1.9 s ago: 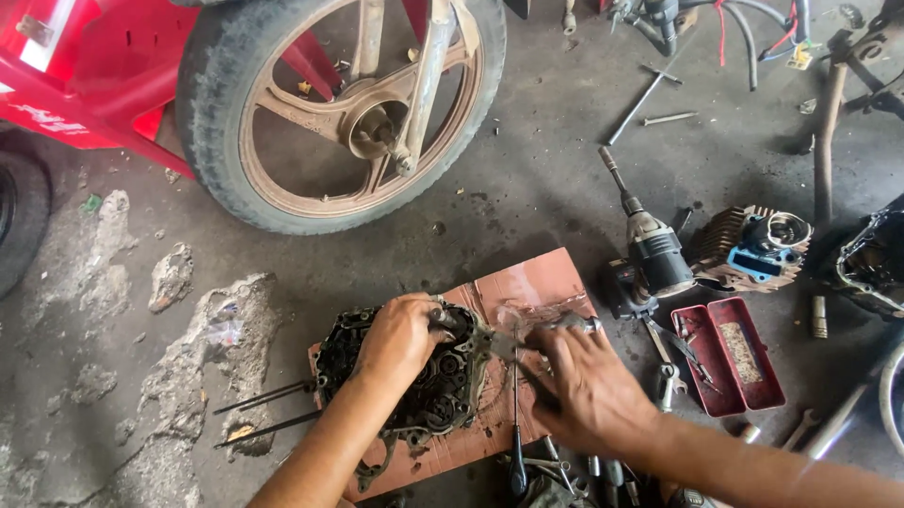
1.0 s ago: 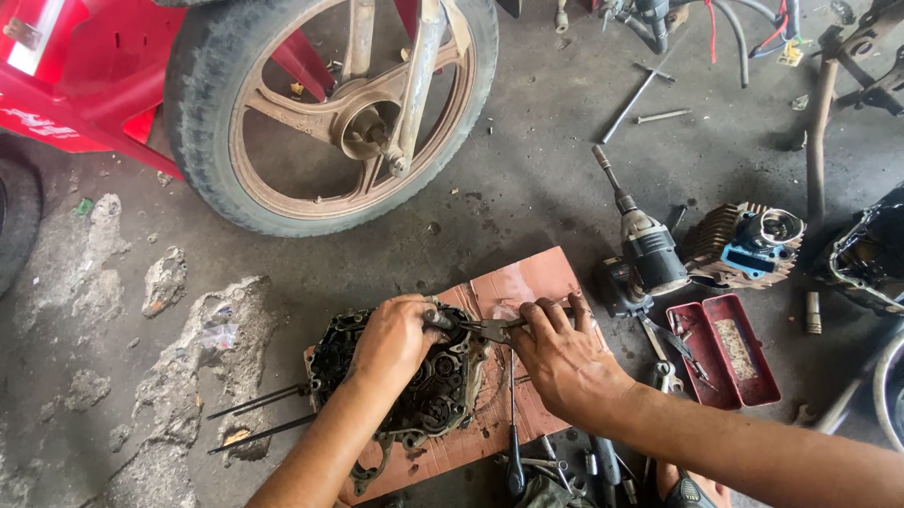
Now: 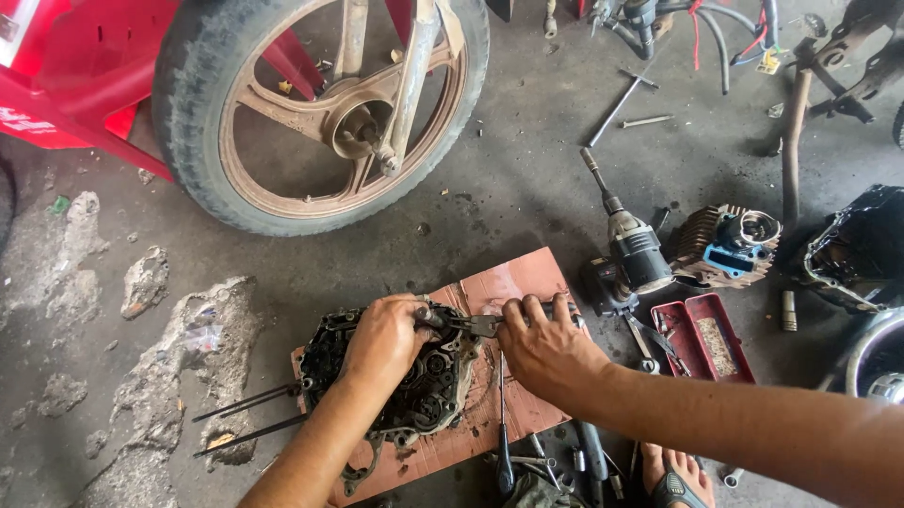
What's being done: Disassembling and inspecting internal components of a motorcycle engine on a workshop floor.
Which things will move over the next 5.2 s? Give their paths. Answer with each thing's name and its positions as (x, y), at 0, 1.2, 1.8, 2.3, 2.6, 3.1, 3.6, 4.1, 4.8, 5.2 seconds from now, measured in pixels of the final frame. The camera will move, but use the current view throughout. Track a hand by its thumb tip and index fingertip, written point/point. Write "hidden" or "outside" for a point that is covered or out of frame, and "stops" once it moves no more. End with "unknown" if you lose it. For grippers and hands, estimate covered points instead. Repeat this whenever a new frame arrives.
metal pliers with dark handles: (497, 325) (492, 302) (493, 316) (495, 315) (494, 312) (489, 302) stops
left hand: (413, 328)/(415, 314) (424, 339)/(420, 324) (424, 337)/(420, 324) (425, 339)/(422, 325) (425, 337)/(420, 326) (423, 343)/(421, 335) (422, 334)/(425, 319) (424, 287)/(417, 298) (423, 309)/(378, 299) (424, 310)/(379, 298)
right hand: (530, 346)/(515, 319) (506, 306)/(499, 294) (508, 324)/(499, 314) (512, 322)/(505, 313) (510, 318)/(505, 308) (519, 303)/(509, 294) (516, 299)/(507, 291) stops

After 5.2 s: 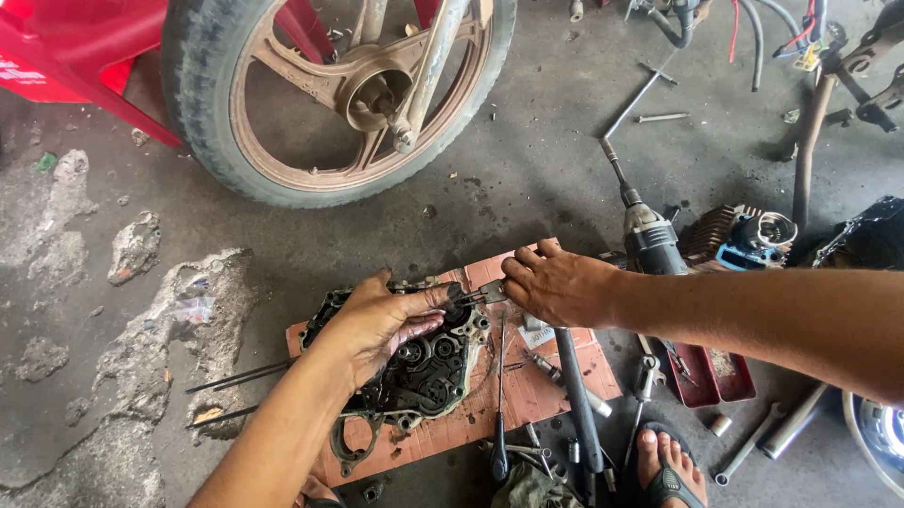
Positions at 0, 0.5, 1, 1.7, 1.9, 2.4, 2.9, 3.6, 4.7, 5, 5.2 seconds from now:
metal pliers with dark handles: (503, 289) (503, 290) (505, 289) (504, 288) (504, 288) (502, 290) (503, 289) (506, 287) (513, 300) (518, 303) (528, 312)
left hand: (450, 292)/(396, 279) (455, 288)/(391, 279) (454, 288)/(390, 278) (451, 288)/(398, 278) (451, 286)/(393, 277) (453, 285)/(389, 278) (456, 284)/(391, 277) (454, 286)/(398, 280) (457, 285)/(408, 277) (466, 289)/(450, 281) (479, 316)/(468, 307)
right hand: (532, 290)/(525, 284) (531, 291)/(526, 285) (531, 291)/(526, 282) (529, 287)/(526, 281) (528, 288)/(526, 283) (527, 290)/(526, 283) (532, 288)/(526, 282) (530, 289)/(527, 281) (531, 311)/(534, 297) (542, 308)/(534, 298) (540, 355)/(539, 313)

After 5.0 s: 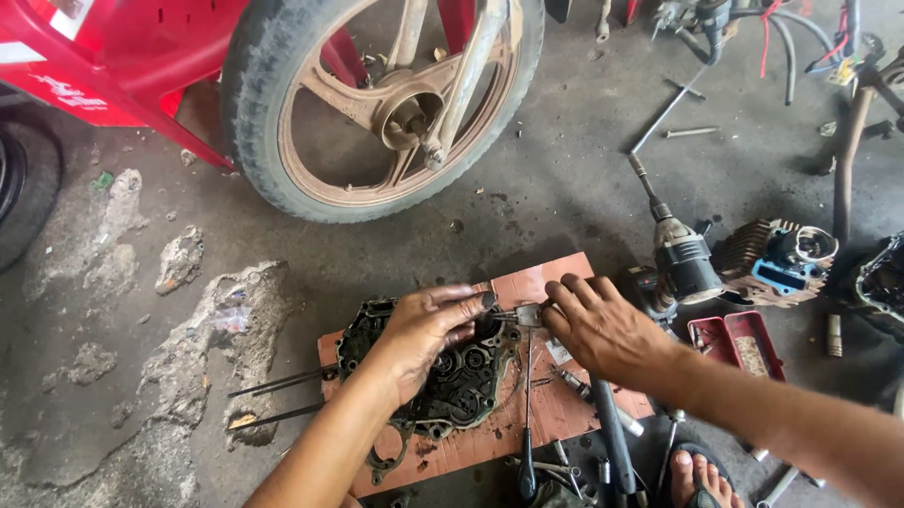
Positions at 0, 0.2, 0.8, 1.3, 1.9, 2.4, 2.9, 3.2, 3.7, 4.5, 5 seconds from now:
metal pliers with dark handles: (538, 316) (548, 325) (539, 320) (536, 331) (528, 350) (509, 347) (514, 343) (511, 351) (506, 354) (582, 382) (583, 382)
left hand: (487, 301)/(470, 294) (500, 328)/(489, 319) (481, 334)/(460, 331) (482, 333)/(474, 337) (478, 333)/(472, 333) (479, 334)/(467, 332) (483, 334)/(469, 335) (478, 333)/(463, 333) (480, 339)/(465, 332) stops
right hand: (562, 322)/(555, 312) (560, 369)/(559, 326) (561, 337)/(555, 315) (550, 348)/(549, 335) (537, 387)/(532, 374) (499, 387)/(509, 386) (520, 391)/(521, 384) (513, 392)/(515, 384) (503, 394)/(512, 392) (577, 416)/(573, 410) (584, 421)/(583, 417)

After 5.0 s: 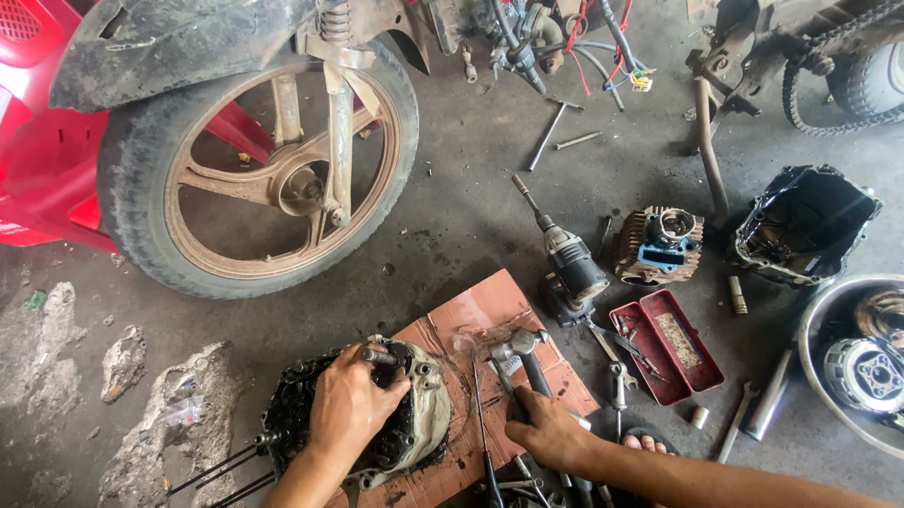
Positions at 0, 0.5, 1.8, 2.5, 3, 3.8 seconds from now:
metal pliers with dark handles: (510, 389) (496, 394) (500, 384) (517, 383) (520, 385) (450, 395)
open engine crankcase with long studs: (359, 415) (357, 416) (352, 415) (356, 416) (354, 417) (336, 422)
left hand: (398, 373)/(387, 366) (397, 373)/(383, 348) (384, 377)/(382, 357) (384, 375)/(373, 309) (388, 377)/(384, 318) (351, 357)/(363, 328)
right hand: (515, 427)/(517, 422) (500, 430)/(497, 422) (504, 415)/(511, 407) (519, 412)/(526, 405) (518, 410)/(529, 409) (473, 423)/(459, 398)

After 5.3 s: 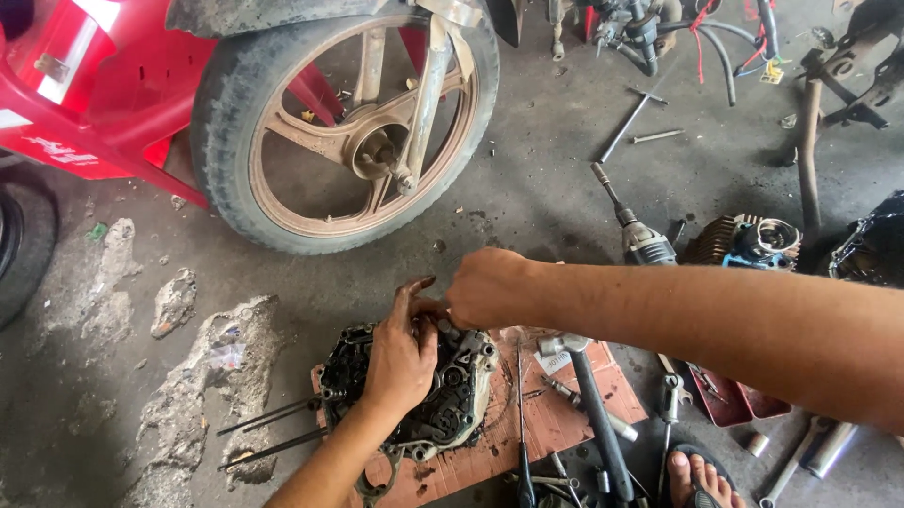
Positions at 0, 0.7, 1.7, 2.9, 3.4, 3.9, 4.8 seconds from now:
metal pliers with dark handles: hidden (475, 335) (494, 330) (566, 447) (583, 454) stops
open engine crankcase with long studs: (407, 387) (407, 387) (411, 388) (428, 381) stops
black coil spring: (456, 336) (456, 336) (470, 336) (473, 320) (527, 369) (540, 383) (569, 389)
left hand: (428, 325)/(434, 282) (427, 320)/(432, 277) (459, 352)/(464, 290) (466, 343)/(451, 253) (506, 394)/(485, 307) (527, 396)/(501, 327) (543, 409)/(546, 370)
right hand: (475, 295)/(487, 312) (485, 309)/(493, 306) (506, 312)/(512, 315) (550, 457)/(574, 476) (555, 396)/(538, 357) (560, 402)/(542, 373) (580, 416)/(583, 377)

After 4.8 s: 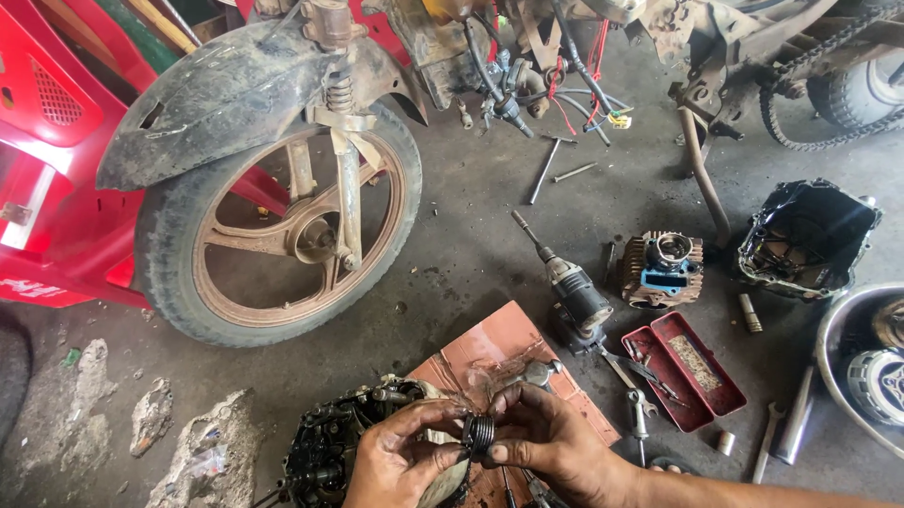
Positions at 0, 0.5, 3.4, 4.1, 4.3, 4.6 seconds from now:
left hand: (462, 458)/(457, 419) (475, 430)/(476, 418) (612, 455)/(617, 458) (585, 472)/(555, 389) (572, 444)/(563, 410) (586, 456)/(566, 420)
right hand: (497, 457)/(497, 416) (497, 454)/(485, 408) (721, 438)/(720, 429) (589, 389)/(597, 418) (571, 416)/(569, 417) (583, 404)/(585, 423)

